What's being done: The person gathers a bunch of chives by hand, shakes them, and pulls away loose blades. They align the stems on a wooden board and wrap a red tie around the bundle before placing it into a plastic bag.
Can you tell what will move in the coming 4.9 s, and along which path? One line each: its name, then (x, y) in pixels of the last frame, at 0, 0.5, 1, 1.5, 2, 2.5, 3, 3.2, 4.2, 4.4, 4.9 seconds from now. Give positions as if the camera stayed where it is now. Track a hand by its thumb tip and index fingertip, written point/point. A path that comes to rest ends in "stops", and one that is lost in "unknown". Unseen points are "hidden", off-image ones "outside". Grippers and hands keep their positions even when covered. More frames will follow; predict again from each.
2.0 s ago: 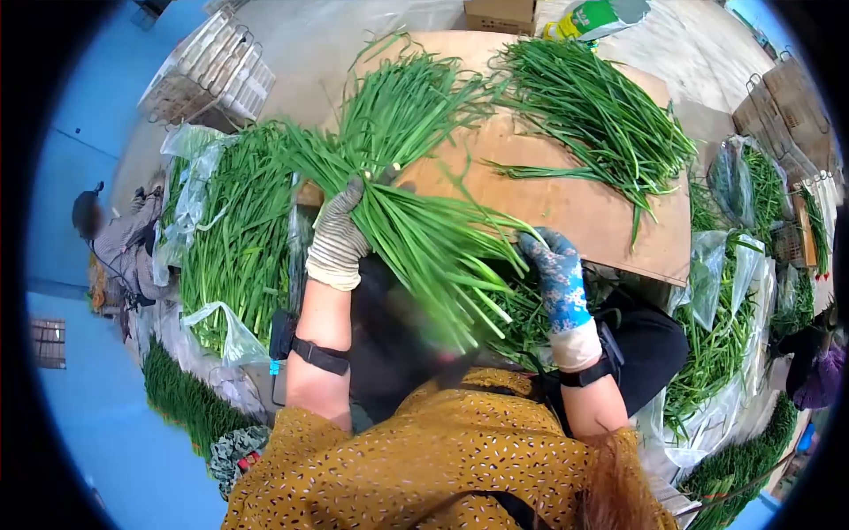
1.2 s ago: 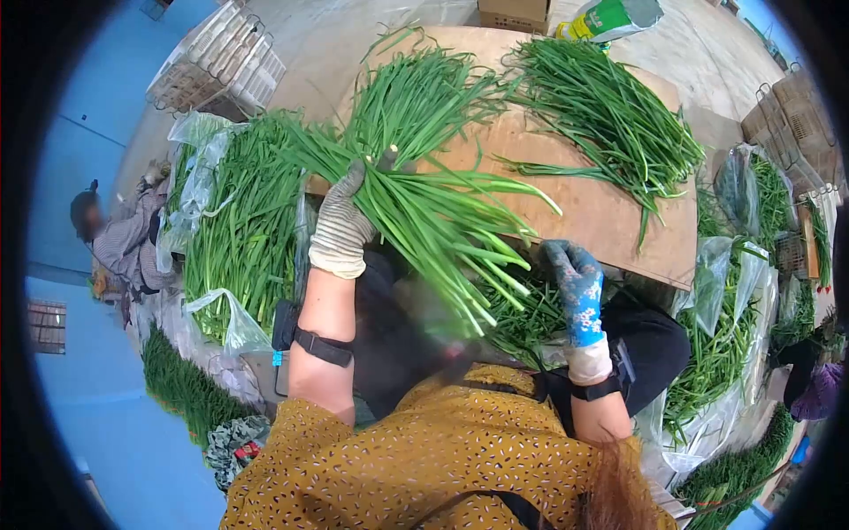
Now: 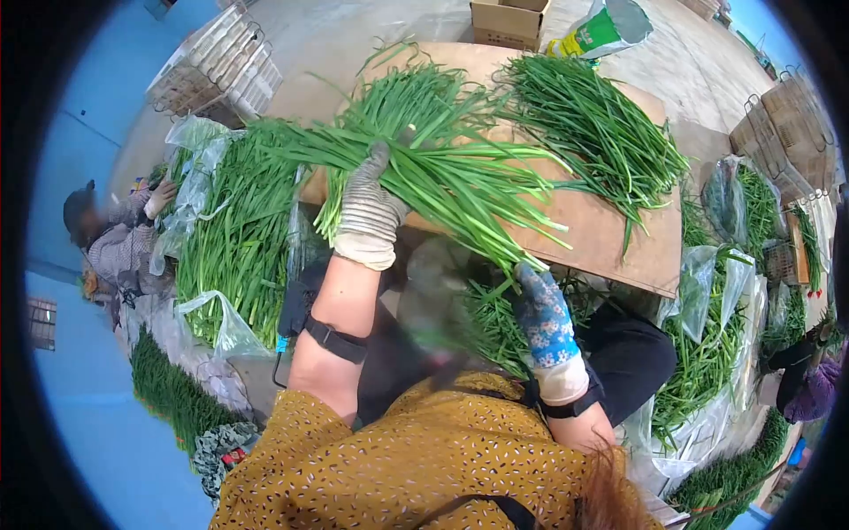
thick bunch of chives: (422, 176) (420, 182) (429, 195) (431, 191) (433, 194) (444, 204) (420, 188) (417, 192) (406, 173) (420, 176) (400, 187)
left hand: (380, 143)/(393, 132) (380, 149)/(389, 147) (393, 160)/(405, 156) (379, 157)/(392, 152) (379, 155)/(395, 150) (392, 153)/(413, 145) (346, 147)/(376, 130) (358, 151)/(375, 145) (357, 134)/(380, 125) (373, 133)/(392, 128) (358, 136)/(372, 136)
right hand: (523, 274)/(515, 257) (552, 291)/(555, 273) (555, 288)/(560, 286) (478, 281)/(481, 264) (530, 266)/(527, 243) (539, 268)/(542, 267) (515, 286)/(511, 262) (502, 266)/(496, 256) (579, 260)/(585, 237) (532, 217)/(540, 192) (593, 294)/(601, 278)

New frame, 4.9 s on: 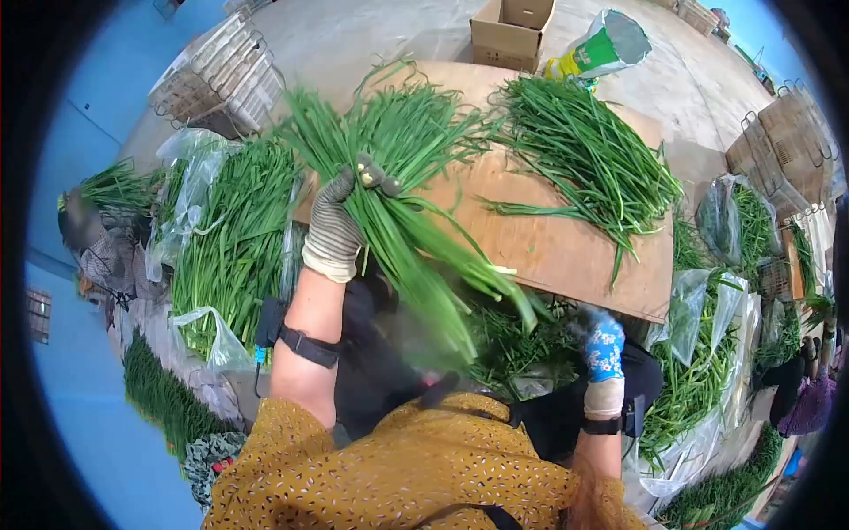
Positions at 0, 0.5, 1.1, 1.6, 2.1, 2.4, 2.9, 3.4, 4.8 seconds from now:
thick bunch of chives: (387, 223) (427, 218) (428, 213) (436, 202) (494, 210) (495, 212) (478, 223) (349, 172) hidden
left hand: (347, 170)/(361, 170) (404, 181)/(418, 183) (405, 190)/(418, 189) (428, 167)/(445, 169) (497, 166)/(501, 167) (488, 271)/(489, 274) (501, 292)/(513, 292) (343, 173)/(308, 168) (374, 210)/(328, 165)
right hand: (580, 322)/(589, 306) (513, 285)/(514, 276) (518, 274)/(529, 248) (539, 312)/(556, 265) (493, 295)/(477, 290) (498, 302)/(489, 298) (471, 337)/(469, 329) (330, 231)/(330, 230) (626, 218)/(636, 221)

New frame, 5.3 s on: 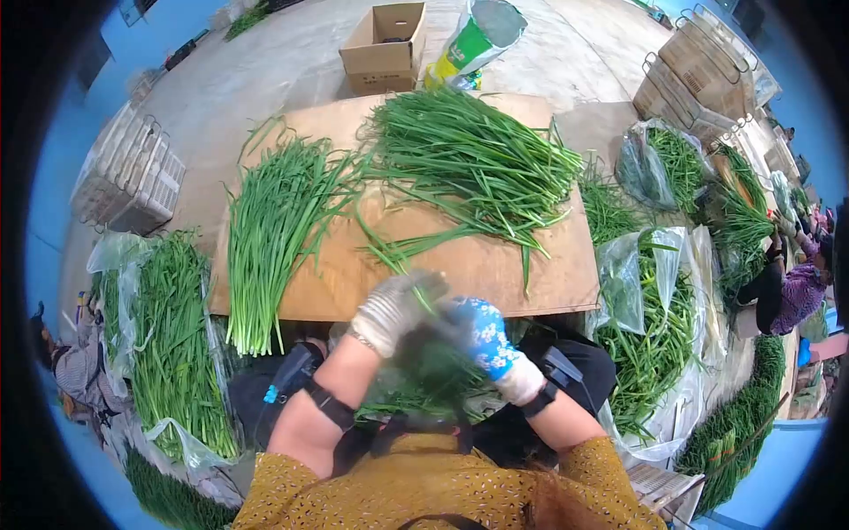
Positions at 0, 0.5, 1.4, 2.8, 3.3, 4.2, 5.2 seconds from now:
thin bunch of chives: (398, 265) (435, 267) (404, 281) (391, 253) (332, 269) (371, 283) (362, 256)
left hand: (414, 273)/(427, 269) (454, 292)/(454, 296) (440, 307)/(438, 314) (417, 270)/(426, 271) (361, 273)/(365, 275) (404, 304)/(410, 316) (386, 281)/(394, 280)
right hand: (451, 307)/(454, 297) (466, 325)/(470, 314) (460, 320)/(456, 323) (505, 246)/(511, 244) (504, 358)/(496, 354) (456, 376)/(459, 368) (508, 238)/(514, 234)

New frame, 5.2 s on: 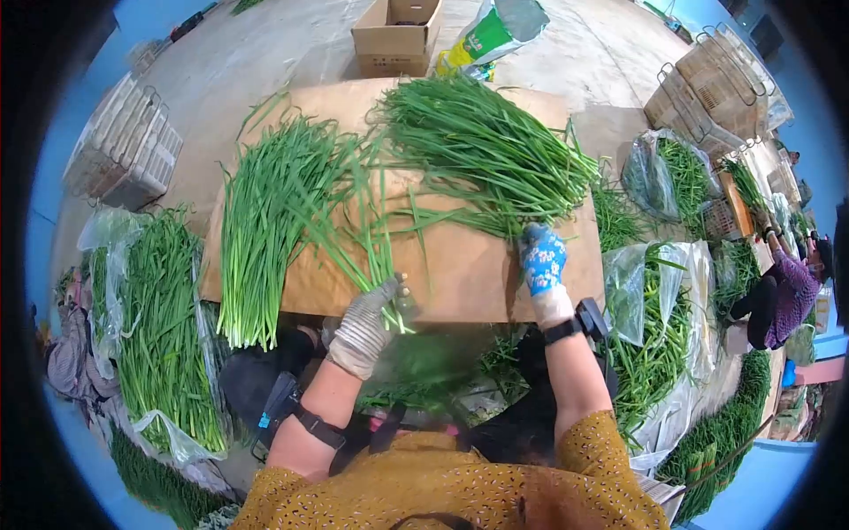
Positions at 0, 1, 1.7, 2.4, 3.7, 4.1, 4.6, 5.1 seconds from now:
thin bunch of chives: (369, 252) (407, 289) (395, 314) (372, 327) (335, 269) (384, 279) (344, 291) (310, 306)
left hand: (393, 281)/(401, 279) (423, 339)/(426, 349) (420, 350)/(424, 349) (403, 379)/(419, 363) (374, 309)/(384, 297) (421, 333)/(427, 327) (388, 344)/(394, 339) (330, 354)/(345, 343)
right hand: (519, 241)/(526, 238) (451, 346)/(447, 343) (445, 387)/(446, 388) (512, 284)/(521, 274) (533, 286)/(531, 269) (457, 337)/(461, 333) (449, 373)/(452, 372) (381, 286)/(384, 278)

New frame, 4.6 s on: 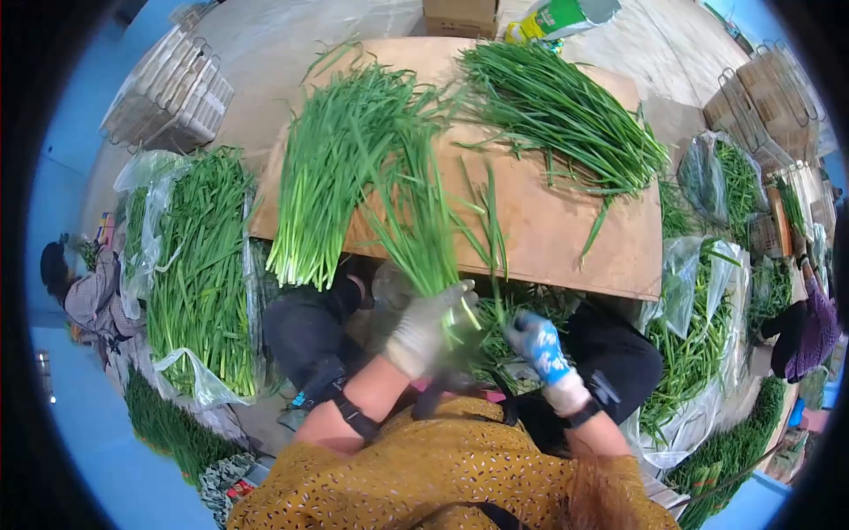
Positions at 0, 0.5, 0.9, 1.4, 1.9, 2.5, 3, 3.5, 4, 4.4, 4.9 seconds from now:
thin bunch of chives: (422, 232) (392, 239) (399, 141) (457, 209) (450, 241) (337, 99) hidden hidden hidden hidden hidden
pile of cleaned, aligned chives: (334, 166) (334, 166) (334, 166) (334, 166) (334, 166) (334, 166) (347, 157) (352, 162) (346, 160) stops
clear plastic bag: (199, 378) (199, 378) (199, 378) (199, 378) (199, 378) (199, 378) (199, 378) (199, 378) (199, 378) (199, 378) (179, 414)
left hand: (463, 291)/(467, 288) (409, 291)/(422, 283) (437, 196)/(451, 188) (505, 273)/(515, 275) (509, 342)/(515, 343) (263, 155)/(281, 142) (306, 192)/(283, 187) (323, 212)/(279, 189) (322, 210)/(274, 190) (232, 257)/(197, 230) (211, 411)/(212, 412)
right hand: (510, 333)/(513, 332) (455, 235)/(458, 226) (516, 362)/(519, 352) (496, 272)/(515, 241) (472, 322)/(481, 284) (341, 188)/(354, 161) (292, 238)/(310, 219) (342, 212)/(346, 201) (357, 208)/(359, 202) (358, 211)/(363, 198) (209, 365)/(202, 356)

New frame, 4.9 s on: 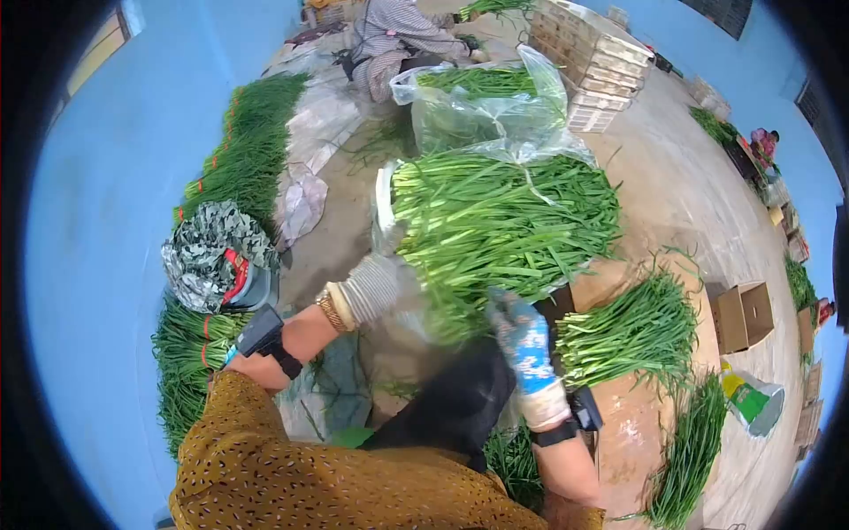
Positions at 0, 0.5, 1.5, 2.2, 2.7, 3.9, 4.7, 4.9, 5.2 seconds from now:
large heap of unsorted chives: (501, 228) (501, 228) (502, 230) (500, 232) (498, 241) (508, 255) (507, 264) (502, 264) (515, 270)
clear plastic bag: (391, 252) (366, 272) (384, 290) stops
left hand: (412, 299)/(405, 294) (363, 209)/(358, 199) (453, 233)/(435, 209) (485, 314)/(489, 281) (440, 194)/(425, 192) (471, 171)/(466, 163) (460, 190)/(454, 181) (473, 198)/(460, 189) (517, 247)/(486, 228)
right hand: (493, 309)/(496, 294) (504, 279)/(495, 275) (481, 259)/(468, 261) (515, 285)/(499, 281) (516, 278)/(507, 273) (552, 305)/(540, 295) (568, 298)/(547, 289) (571, 290)/(542, 283) (575, 293)/(550, 282)

